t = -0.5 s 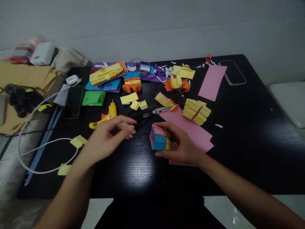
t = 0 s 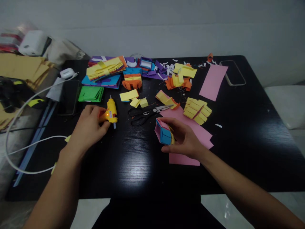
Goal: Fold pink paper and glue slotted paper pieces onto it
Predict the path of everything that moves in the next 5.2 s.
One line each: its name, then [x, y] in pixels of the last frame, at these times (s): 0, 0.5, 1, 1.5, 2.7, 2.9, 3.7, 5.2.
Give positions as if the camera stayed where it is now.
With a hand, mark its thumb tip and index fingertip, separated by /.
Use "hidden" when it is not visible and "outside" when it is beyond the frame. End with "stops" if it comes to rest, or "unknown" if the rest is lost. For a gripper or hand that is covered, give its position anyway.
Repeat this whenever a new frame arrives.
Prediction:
yellow hot glue gun: [110, 113] [116, 133] [123, 134] [124, 134] [124, 136] [124, 137] [118, 119] [119, 120]
pink, blue and yellow folded paper piece: [164, 132] [165, 128] [164, 131] [163, 132] [162, 133] [162, 133] hidden [158, 137]
left hand: [106, 121]/[105, 111] [119, 139]/[120, 141] [127, 140]/[121, 146] [127, 140]/[123, 145] [129, 141]/[126, 142] [129, 141]/[128, 135] [122, 126]/[125, 119] [156, 134]/[152, 135]
right hand: [159, 154]/[157, 120] [159, 141]/[161, 116] [160, 142]/[159, 118] [161, 143]/[158, 120] [158, 148]/[156, 122] [158, 147]/[157, 120] [158, 149]/[166, 130] [161, 135]/[161, 135]

